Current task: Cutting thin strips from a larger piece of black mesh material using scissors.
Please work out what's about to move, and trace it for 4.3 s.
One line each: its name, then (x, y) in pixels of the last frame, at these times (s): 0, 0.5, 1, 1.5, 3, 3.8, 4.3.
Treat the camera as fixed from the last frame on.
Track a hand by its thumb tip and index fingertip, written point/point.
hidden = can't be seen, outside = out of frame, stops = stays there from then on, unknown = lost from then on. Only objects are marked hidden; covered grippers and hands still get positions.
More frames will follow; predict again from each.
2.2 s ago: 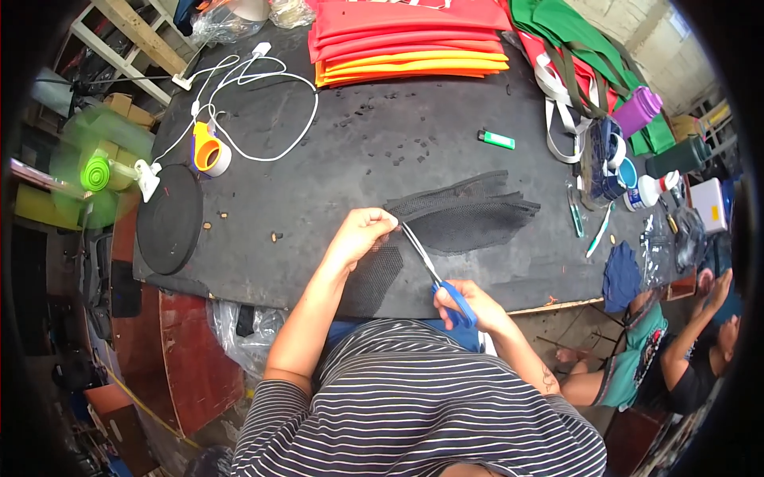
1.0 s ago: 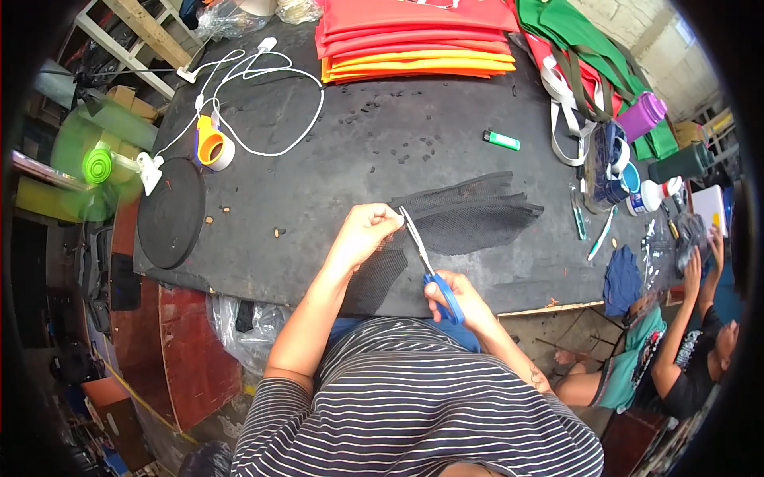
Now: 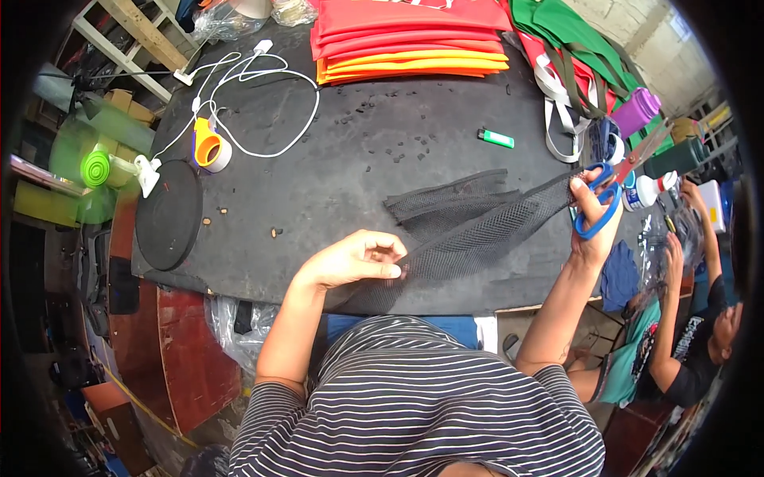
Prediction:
blue-handled scissors: (618, 175) (506, 211) (429, 265) (426, 262) (435, 246) (628, 176) (493, 230)
long black mesh material: (430, 260) (370, 265) (367, 270) (366, 270) (372, 270) (417, 247) (366, 266)
left hand: (400, 267)/(403, 262) (388, 219)/(387, 222) (385, 214)/(385, 218) (386, 212)/(387, 218) (392, 213)/(391, 218) (386, 268)/(389, 266) (383, 220)/(387, 224)
right hand: (577, 182)/(591, 173) (490, 233)/(492, 231) (423, 279)/(432, 290) (417, 275)/(424, 283) (419, 267)/(431, 268) (586, 185)/(602, 177) (483, 245)/(476, 254)

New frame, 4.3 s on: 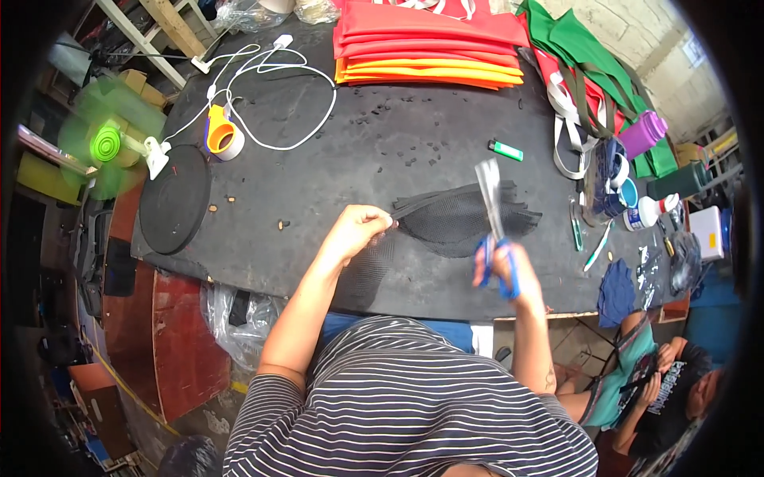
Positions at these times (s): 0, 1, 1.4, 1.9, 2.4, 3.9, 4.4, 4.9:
blue-handled scissors: (499, 237) (430, 265) (424, 269) (430, 270) (561, 166) (426, 263) stops
long black mesh material: (371, 265) (364, 270) (365, 272) (368, 270) (418, 243) (367, 271) stops
left hand: (392, 220)/(394, 225) (391, 219)/(394, 227) (392, 218)/(395, 226) (395, 221)/(399, 227) (433, 245)/(432, 236) (392, 216)/(396, 219) stops
right hand: (489, 251)/(480, 259) (419, 278)/(428, 290) (415, 284)/(422, 292) (415, 286)/(428, 293) (518, 179)/(531, 177) (418, 273)/(421, 285) (414, 281)/(421, 287) (411, 277)/(420, 285)

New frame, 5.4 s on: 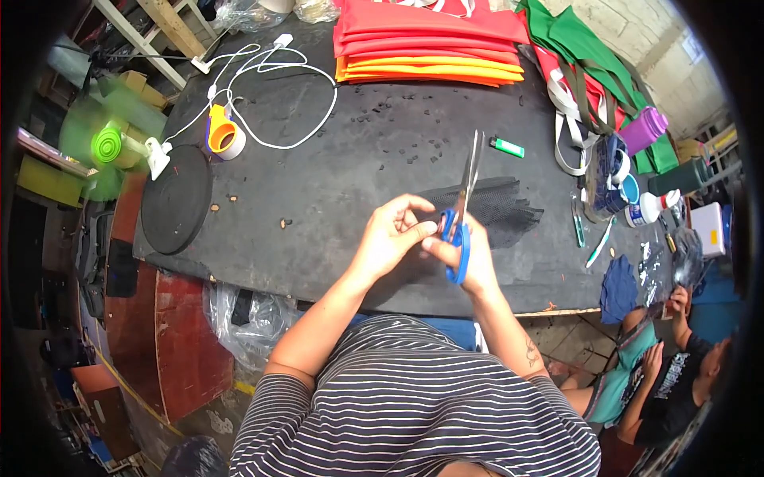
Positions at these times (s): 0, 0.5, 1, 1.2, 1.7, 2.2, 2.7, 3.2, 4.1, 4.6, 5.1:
blue-handled scissors: (461, 216) (605, 172) (438, 274) (429, 273) (425, 267) (426, 268) (423, 269) (499, 189) (508, 203) (436, 255) (434, 252)
long black mesh material: (394, 277) (429, 239) (364, 271) (363, 274) (362, 278) (362, 276) (363, 275) (399, 257) (370, 266) (365, 268) (362, 271)
left hand: (429, 222)/(426, 215) (395, 249)/(402, 255) (390, 217)/(393, 229) (392, 220)/(396, 231) (391, 221)/(396, 230) (390, 215)/(391, 229) (391, 217)/(394, 228) (437, 221)/(435, 215) (386, 213)/(387, 219) stops
right hand: (429, 241)/(444, 230) (569, 179)/(576, 170) (441, 288)/(440, 300) (427, 287)/(426, 301) (420, 280)/(425, 290) (418, 285)/(428, 293) (412, 283)/(421, 292) (461, 210)/(477, 199) (492, 221)/(494, 225) (433, 270)/(444, 279) (430, 268)/(443, 275)

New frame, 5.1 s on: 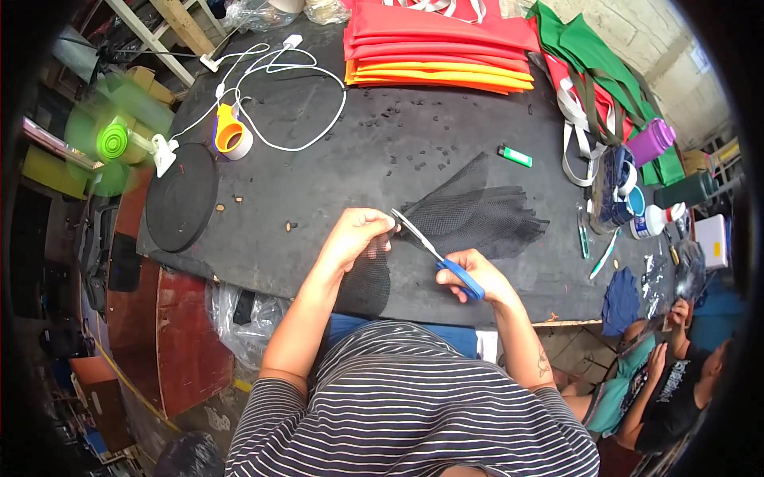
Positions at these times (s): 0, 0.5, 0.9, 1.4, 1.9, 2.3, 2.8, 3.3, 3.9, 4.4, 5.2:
blue-handled scissors: (441, 260) (436, 265) (432, 264) (480, 214) (601, 171) (451, 278) (438, 278) (428, 271) (425, 274) (430, 273) (519, 207)
long black mesh material: (368, 277) (370, 277) (371, 278) (399, 279) (424, 243) (359, 273) (352, 277) (353, 278) (351, 279) (352, 280) (361, 306)
left hand: (391, 221)/(396, 229) (392, 218)/(395, 228) (394, 218)/(396, 229) (444, 230)/(442, 219) (408, 252)/(409, 256) (396, 217)/(401, 225) (391, 222)/(390, 227) (394, 225)/(395, 229) (392, 222)/(391, 230) (395, 225)/(393, 231) (399, 261)/(398, 249)
right hand: (435, 277)/(448, 283) (431, 284)/(442, 288) (425, 283)/(436, 287) (445, 245)/(462, 229) (571, 175)/(583, 179) (453, 291)/(457, 300) (433, 292)/(443, 304) (421, 283)/(429, 293) (418, 291)/(427, 298) (419, 287)/(431, 293) (491, 222)/(492, 225)

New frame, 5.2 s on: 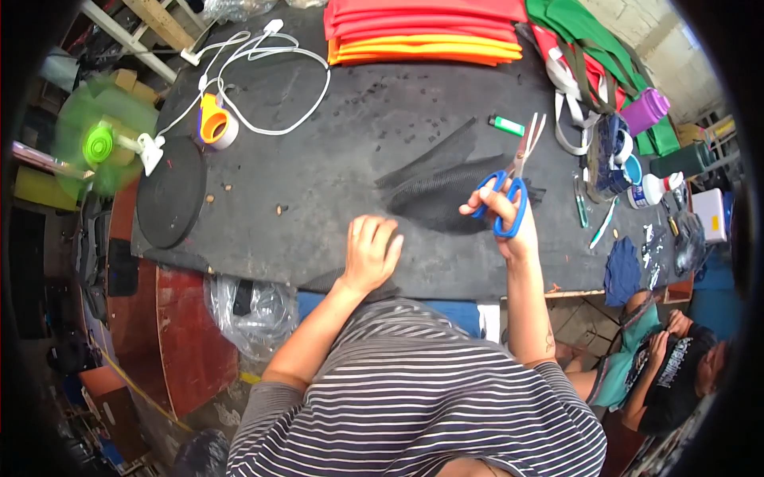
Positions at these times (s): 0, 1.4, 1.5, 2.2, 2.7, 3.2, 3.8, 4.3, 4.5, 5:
blue-handled scissors: (514, 173) (626, 187) (607, 166) (609, 196) (508, 210) (435, 247) (432, 243) (429, 245) (433, 242) (593, 146)
long black mesh material: (358, 284) (427, 232) (394, 231) (433, 268) (376, 253) (375, 252) (374, 253) (373, 254) (374, 253) (439, 229)
left hand: (395, 235)/(393, 224) (405, 234)/(407, 232) (400, 217)/(400, 219) (408, 256)/(406, 259) (389, 194)/(392, 202) (392, 194)/(396, 201) (389, 193)/(395, 201) (390, 198)/(395, 201) (391, 198)/(395, 201) (424, 251)/(419, 247)
right hand: (486, 190)/(487, 193) (610, 166)/(609, 160) (579, 161)/(576, 166) (602, 195)/(588, 205) (498, 228)/(496, 234) (430, 258)/(435, 275) (424, 257)/(431, 270) (422, 261)/(428, 270) (424, 258)/(432, 264) (549, 151)/(562, 147)

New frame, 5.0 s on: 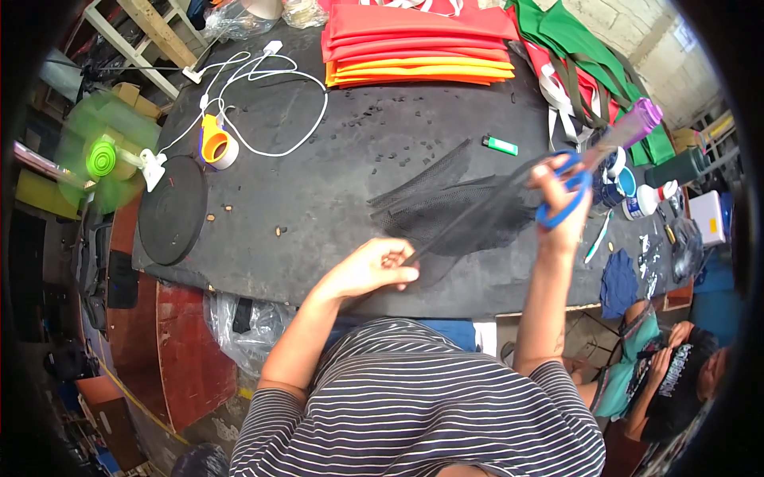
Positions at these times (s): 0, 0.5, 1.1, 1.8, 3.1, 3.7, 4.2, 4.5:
blue-handled scissors: (583, 166) (562, 179) (428, 274) (429, 261) (419, 269) (453, 236) (612, 162) (595, 162)
long black mesh material: (432, 253) (368, 255) (362, 266) (364, 263) (371, 269) (387, 264) (418, 245) (412, 236)
left hand: (417, 273)/(413, 270) (372, 225)/(374, 226) (380, 219)/(383, 227) (362, 200)/(380, 219) (379, 224)/(381, 221) (402, 236)/(400, 228) (395, 267)/(398, 267) (391, 249)/(388, 244)
right hand: (539, 173)/(552, 168) (538, 178)/(551, 183) (425, 288)/(427, 304) (423, 273)/(426, 288) (411, 285)/(419, 291) (417, 261)/(431, 247) (575, 169)/(587, 158) (562, 173)/(571, 164)

